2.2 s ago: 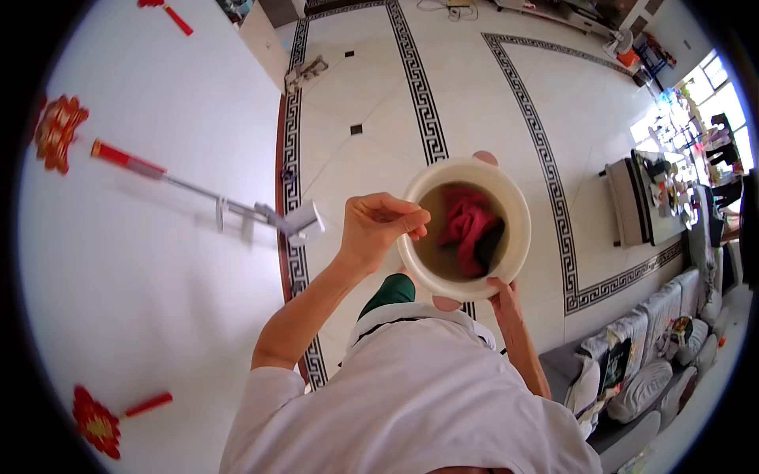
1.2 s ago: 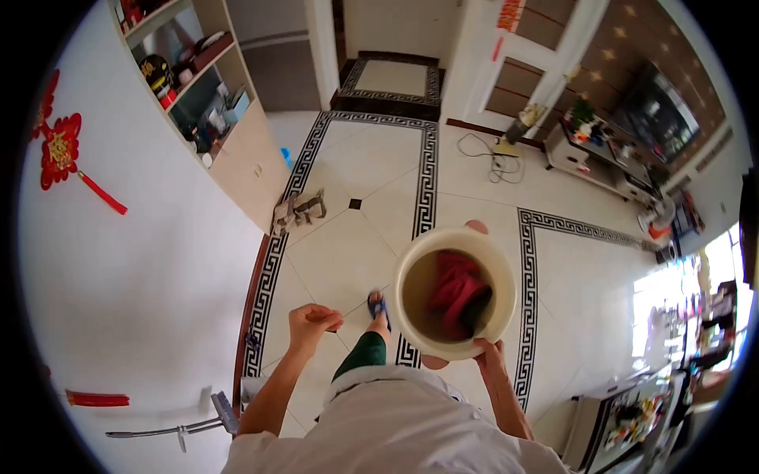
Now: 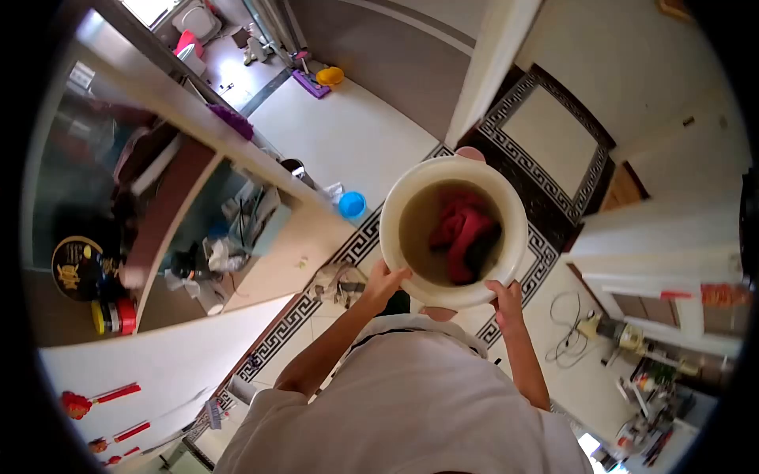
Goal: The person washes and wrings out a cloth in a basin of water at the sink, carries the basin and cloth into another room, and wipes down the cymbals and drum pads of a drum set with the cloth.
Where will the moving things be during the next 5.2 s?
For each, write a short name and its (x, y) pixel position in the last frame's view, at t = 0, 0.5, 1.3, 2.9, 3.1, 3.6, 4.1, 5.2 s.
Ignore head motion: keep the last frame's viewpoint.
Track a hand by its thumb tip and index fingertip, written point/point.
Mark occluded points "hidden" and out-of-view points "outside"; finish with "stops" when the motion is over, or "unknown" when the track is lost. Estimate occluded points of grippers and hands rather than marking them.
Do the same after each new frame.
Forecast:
cream plastic basin: (453, 231) (387, 119) (249, 96) (212, 148) stops
red and black cloth: (464, 237) (375, 72) (223, 55) (179, 128) (182, 133) (185, 130) (188, 126) (177, 127)
left hand: (408, 271)/(411, 266) (339, 103)/(342, 107) (224, 73)/(225, 78) (183, 133)/(177, 139) (186, 136)/(181, 143) unknown
right hand: (488, 282)/(490, 275) (404, 83)/(406, 88) (240, 38)/(240, 42) (173, 128)/(174, 133) (183, 127)/(177, 135) unknown

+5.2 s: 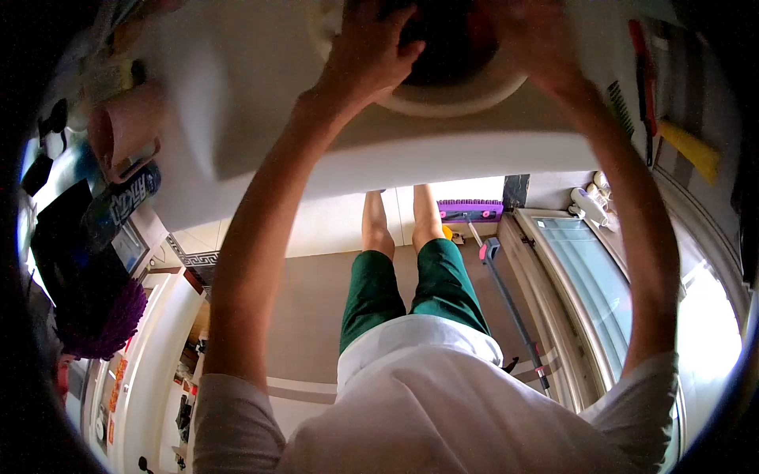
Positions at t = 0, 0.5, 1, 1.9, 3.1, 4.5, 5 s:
red and black cloth: (445, 41) hidden hidden hidden hidden (430, 33) (434, 15)
left hand: (417, 46)/outside (359, 157)/(371, 136) (363, 169)/(371, 152) (339, 172)/(341, 163) (328, 168)/(325, 154) (409, 26)/outside outside
right hand: (494, 18)/(509, 5) (450, 123)/(462, 81) (410, 169)/(417, 119) (382, 214)/(375, 171) (453, 98)/(437, 54) (441, 21)/outside outside

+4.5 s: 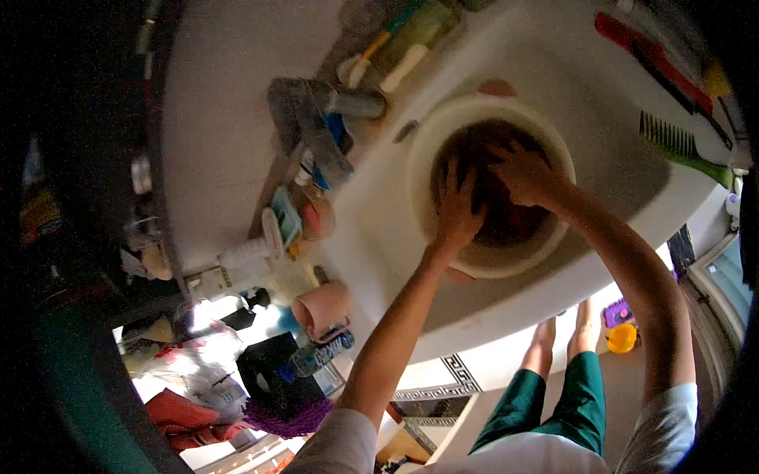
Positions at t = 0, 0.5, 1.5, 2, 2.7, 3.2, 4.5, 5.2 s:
red and black cloth: (498, 196) (484, 189) (468, 203) (479, 214) (483, 183) (469, 204) (444, 199) (486, 231)
left hand: (481, 200)/(469, 163) (448, 169)/(444, 162) (432, 184)/(461, 168) (450, 192)/(465, 177) (471, 192)/(448, 189) (437, 199)/(444, 188) (434, 173)/(456, 180) (474, 172)/(470, 189)
right hand: (501, 178)/(488, 152) (499, 150)/(498, 136) (474, 233)/(475, 193) (456, 187)/(466, 170) (484, 165)/(481, 146) (481, 180)/(482, 185) (442, 273)/(435, 265) (476, 275)/(477, 268)

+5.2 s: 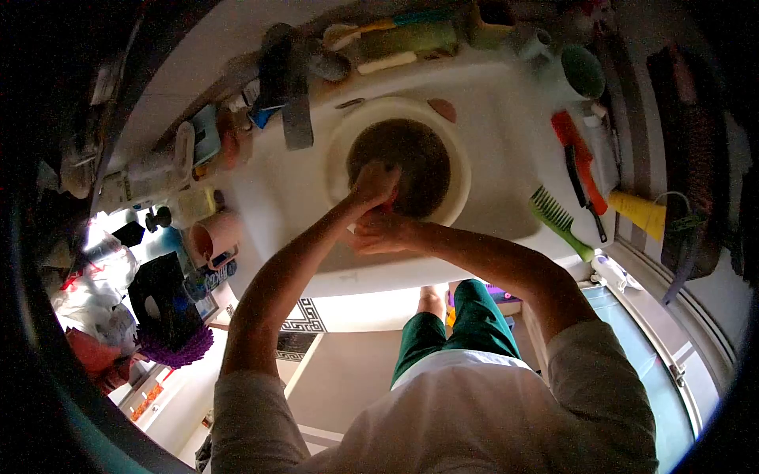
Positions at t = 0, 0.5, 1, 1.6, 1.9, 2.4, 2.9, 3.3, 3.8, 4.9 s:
cream plastic basin: (398, 166) (393, 174) (408, 173) (434, 163) (468, 162) (386, 183) (377, 182) (375, 193) (382, 187) (373, 179)
red and black cloth: (384, 207) (288, 238) (279, 251) (274, 216) (284, 173) (258, 169) (311, 214) (372, 203) (340, 201) (339, 178)
metal faucet lever: (274, 65) (274, 65) (274, 65) (274, 65) (291, 65) (292, 45) stops
left hand: (395, 162)/(384, 170) (249, 213)/(258, 218) (245, 222)/(255, 225) (271, 172)/(276, 151) (277, 126)/(266, 107) (205, 98)/(221, 92) (268, 184)/(291, 177) (327, 226)/(318, 216) (334, 223)/(328, 208) (308, 201)/(320, 203)
right hand: (365, 238)/(367, 233) (449, 180)/(455, 164) (442, 176)/(442, 163) (482, 253)/(480, 252) (512, 211)/(522, 179) (444, 196)/(448, 182) (434, 196)/(436, 183) (435, 201)/(435, 177) (336, 229)/(329, 215) (332, 208)/(327, 202)

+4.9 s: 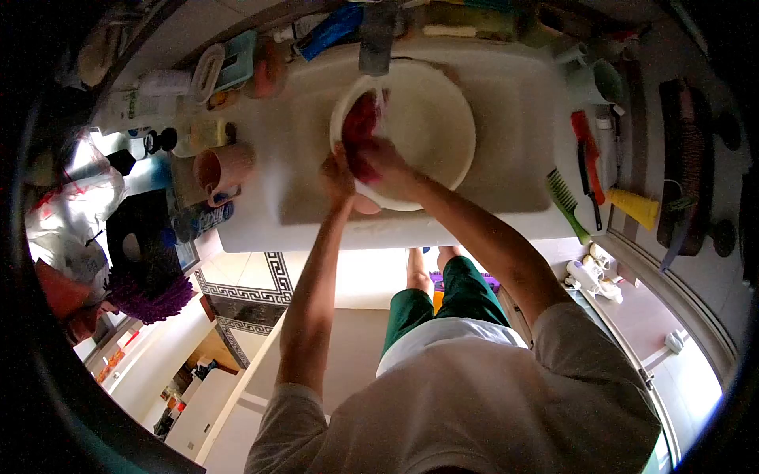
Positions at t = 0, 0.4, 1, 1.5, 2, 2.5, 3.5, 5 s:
red and black cloth: (362, 133) (428, 121) (428, 155) (399, 115) (392, 150) (379, 144) (391, 145) (395, 134)
left hand: (339, 142)/(344, 151) (341, 133)/(340, 155) (339, 120)/(344, 143) (368, 138)/(360, 133) (387, 131)/(387, 120) (371, 131)/(375, 122) (360, 128)/(375, 122) (381, 111)/(381, 97)
right hand: (358, 156)/(351, 151) (422, 105)/(418, 95) (417, 178)/(412, 158) (407, 137)/(411, 112) (392, 122)/(400, 109) (362, 173)/(362, 166) (379, 121)/(396, 116) (460, 133)/(463, 129)

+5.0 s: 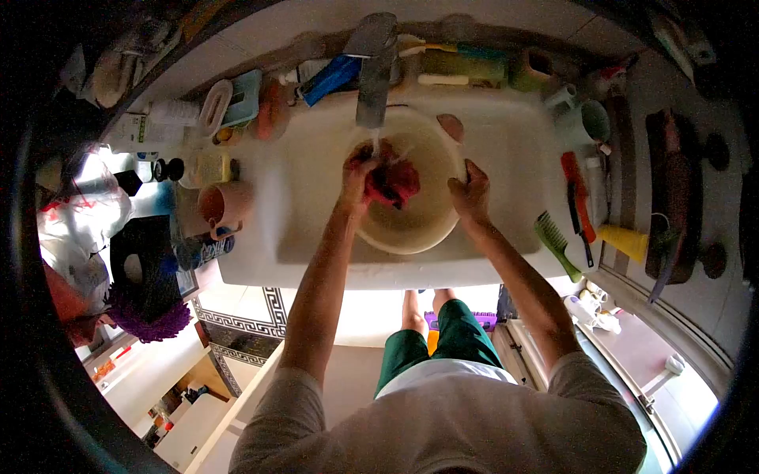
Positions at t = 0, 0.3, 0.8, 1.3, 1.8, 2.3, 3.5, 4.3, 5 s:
cream plastic basin: (397, 180) (452, 156) (493, 161) (479, 171) (407, 179) stops
red and black cloth: (391, 180) (373, 183) (391, 174) (383, 174) (294, 203) (300, 234) (306, 222) (295, 213) (294, 238)
left hand: (378, 159)/(378, 144) (353, 163)/(358, 147) (382, 148)/(381, 133) (365, 145)/(368, 137) (257, 193)/(267, 175) (280, 217)/(287, 203) (301, 200)/(304, 190) (295, 182)/(303, 184) (279, 215)/(286, 214)
right hand: (453, 180)/(456, 176) (483, 211)/(482, 209) (522, 237)/(519, 231) (525, 202)/(531, 189) (413, 209)/(432, 188) (282, 221)/(280, 221) (297, 233)/(301, 227) (283, 235)/(290, 227) (286, 246)/(285, 224)

